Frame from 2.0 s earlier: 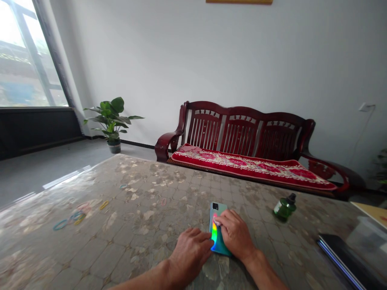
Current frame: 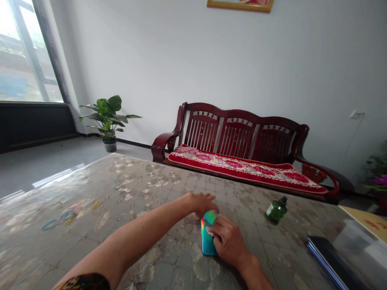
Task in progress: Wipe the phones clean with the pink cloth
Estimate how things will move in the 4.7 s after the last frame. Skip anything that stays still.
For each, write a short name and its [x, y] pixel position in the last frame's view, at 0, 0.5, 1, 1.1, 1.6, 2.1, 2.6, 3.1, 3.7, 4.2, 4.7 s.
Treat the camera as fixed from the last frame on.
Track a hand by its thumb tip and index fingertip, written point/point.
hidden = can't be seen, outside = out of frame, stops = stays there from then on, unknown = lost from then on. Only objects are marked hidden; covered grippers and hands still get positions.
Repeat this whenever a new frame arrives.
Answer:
iridescent blue phone: [210, 232] [205, 228] [202, 228] [203, 226] [206, 226] stops
small pink cloth: [210, 231] [212, 228] [206, 231] [213, 223] [213, 224] [212, 224] [207, 225] [210, 223] stops
left hand: [202, 224]/[218, 215] [190, 237]/[193, 219] [188, 241]/[192, 216] [189, 240]/[192, 215] [193, 237]/[195, 212] [193, 236]/[196, 212] [193, 236]/[195, 212] [192, 235]/[196, 212] stops
right hand: [217, 233]/[209, 235] [219, 230]/[211, 235] [214, 231]/[203, 233] [220, 226]/[210, 228] [220, 225]/[211, 227] [219, 225]/[210, 225] [214, 227]/[205, 229] [215, 224]/[207, 225] [215, 224]/[206, 225] [215, 224]/[207, 225] [215, 222]/[206, 222]

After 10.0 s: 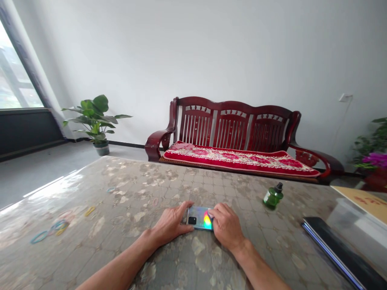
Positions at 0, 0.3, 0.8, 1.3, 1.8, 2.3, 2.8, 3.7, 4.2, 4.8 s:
small pink cloth: [210, 213] [211, 213] [212, 212] [212, 213] [208, 217] [204, 220] [205, 220] [216, 222] [221, 223] [225, 205]
left hand: [189, 228]/[192, 206] [189, 227]/[193, 206] [189, 227]/[192, 206] [189, 228]/[192, 206] [190, 227]/[192, 207] [190, 226]/[193, 207] [191, 228]/[193, 207] [191, 227]/[193, 206] [192, 229]/[194, 209] [195, 217]/[194, 216]
right hand: [217, 217]/[208, 217] [218, 215]/[209, 215] [218, 216]/[210, 217] [217, 215]/[211, 218] [213, 219]/[207, 220] [209, 222]/[203, 225] [210, 221]/[205, 225] [221, 225]/[214, 228] [227, 226]/[218, 229] [227, 207]/[221, 204]

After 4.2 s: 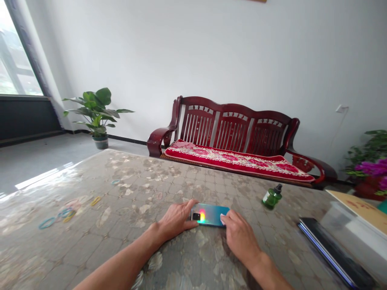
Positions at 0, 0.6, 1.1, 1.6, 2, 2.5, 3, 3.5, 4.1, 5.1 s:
iridescent blue phone: [210, 215] [213, 210] [211, 209] [211, 207] [211, 206] [208, 205] [210, 201] [219, 201] [224, 196] [207, 200]
small pink cloth: [223, 219] [227, 202] [215, 199] [222, 202] [204, 202] [210, 200] [229, 195] [232, 197] [234, 191] [218, 197]
left hand: [195, 223]/[197, 205] [198, 212]/[197, 211] [195, 207]/[196, 207] [193, 207]/[195, 205] [192, 206]/[196, 204] [193, 204]/[196, 204] [195, 200]/[194, 201] [215, 199]/[213, 201] [222, 194]/[218, 196] [203, 200]/[205, 199]
right hand: [228, 222]/[219, 225] [229, 204]/[223, 201] [221, 203]/[213, 198] [228, 205]/[220, 202] [207, 204]/[202, 204] [214, 202]/[209, 203] [233, 198]/[226, 194] [233, 197]/[230, 194] [236, 193]/[232, 188] [225, 204]/[216, 193]

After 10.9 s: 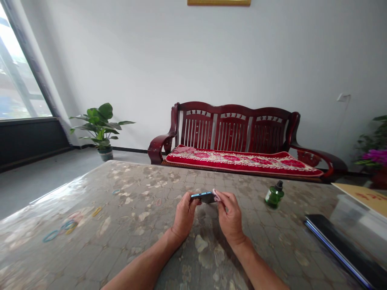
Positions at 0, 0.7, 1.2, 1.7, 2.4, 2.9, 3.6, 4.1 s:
iridescent blue phone: [204, 197] [206, 198] [199, 205] [209, 204] [206, 206] [207, 207] stops
small pink cloth: [215, 194] [217, 196] [206, 200] [201, 203] [212, 200] [215, 201] [217, 199] [209, 204]
left hand: [196, 199]/[198, 200] [200, 200]/[200, 200] [197, 207]/[197, 207] [197, 207]/[197, 207] [197, 206]/[197, 209] [198, 207]/[199, 208] stops
right hand: [221, 199]/[215, 191] [222, 200]/[216, 192] [214, 206]/[204, 197] [208, 209]/[199, 201] [216, 204]/[208, 200] [219, 205]/[212, 199] [222, 203]/[214, 197] [215, 208]/[207, 200]

